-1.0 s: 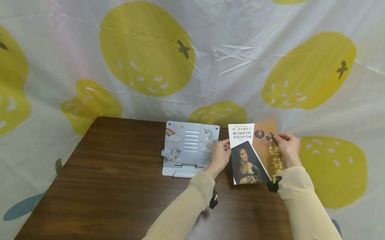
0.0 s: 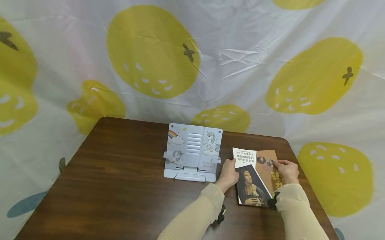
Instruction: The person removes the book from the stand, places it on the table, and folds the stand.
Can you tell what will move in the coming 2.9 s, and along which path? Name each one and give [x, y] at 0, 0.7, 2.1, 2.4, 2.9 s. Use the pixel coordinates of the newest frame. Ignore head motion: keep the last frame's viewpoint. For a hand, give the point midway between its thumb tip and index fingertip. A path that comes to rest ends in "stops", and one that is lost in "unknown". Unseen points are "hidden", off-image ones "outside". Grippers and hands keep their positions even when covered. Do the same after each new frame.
left hand: [235, 163] [236, 168] [243, 170] [245, 169] [230, 153]
right hand: [273, 160] [274, 165] [274, 162] [270, 152] [247, 134]

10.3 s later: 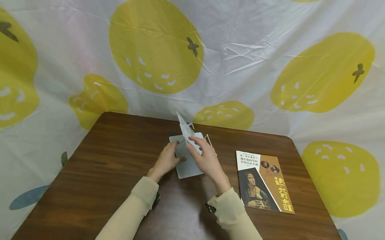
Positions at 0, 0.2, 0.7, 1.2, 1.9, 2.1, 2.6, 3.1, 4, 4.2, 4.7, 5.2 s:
white folding book stand with unicorn print: [188, 146] [189, 146] [189, 146] [189, 146] [193, 147] [195, 147] [198, 147] [199, 146] [199, 147] [198, 146] [192, 146] [191, 145]
left hand: [185, 148] [184, 148] [185, 148] [185, 149] [186, 149] [186, 149] [187, 150] [188, 151] [187, 152] [187, 152] [187, 149] [184, 139]
right hand: [190, 140] [190, 142] [190, 146] [190, 148] [201, 143] [204, 142] [211, 140] [215, 140] [215, 140] [212, 141] [200, 145] [191, 150]

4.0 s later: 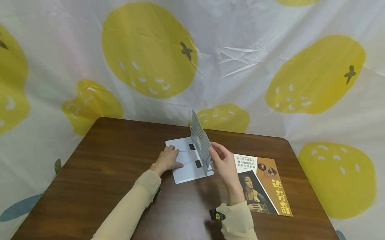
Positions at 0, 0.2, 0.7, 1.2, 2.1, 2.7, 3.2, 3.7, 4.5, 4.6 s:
white folding book stand with unicorn print: [196, 151] [195, 150] [189, 150] [187, 149] [187, 149] [183, 152] [183, 154] [182, 156] [182, 159] [182, 159]
left hand: [184, 156] [184, 156] [183, 153] [180, 143] [175, 144] [171, 147] [169, 150] [167, 153] [165, 159] [165, 160]
right hand: [211, 144] [208, 145] [196, 149] [187, 154] [180, 162] [195, 153] [204, 148] [212, 146] [213, 149] [213, 149]

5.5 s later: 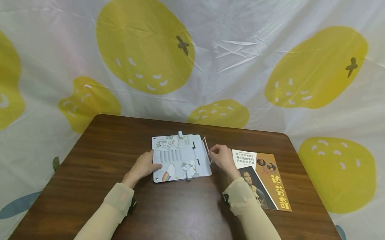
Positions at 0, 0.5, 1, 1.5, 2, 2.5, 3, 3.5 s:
right hand: [211, 150] [207, 148] [207, 149] [203, 150] [200, 151] [197, 154] [195, 154] [183, 139]

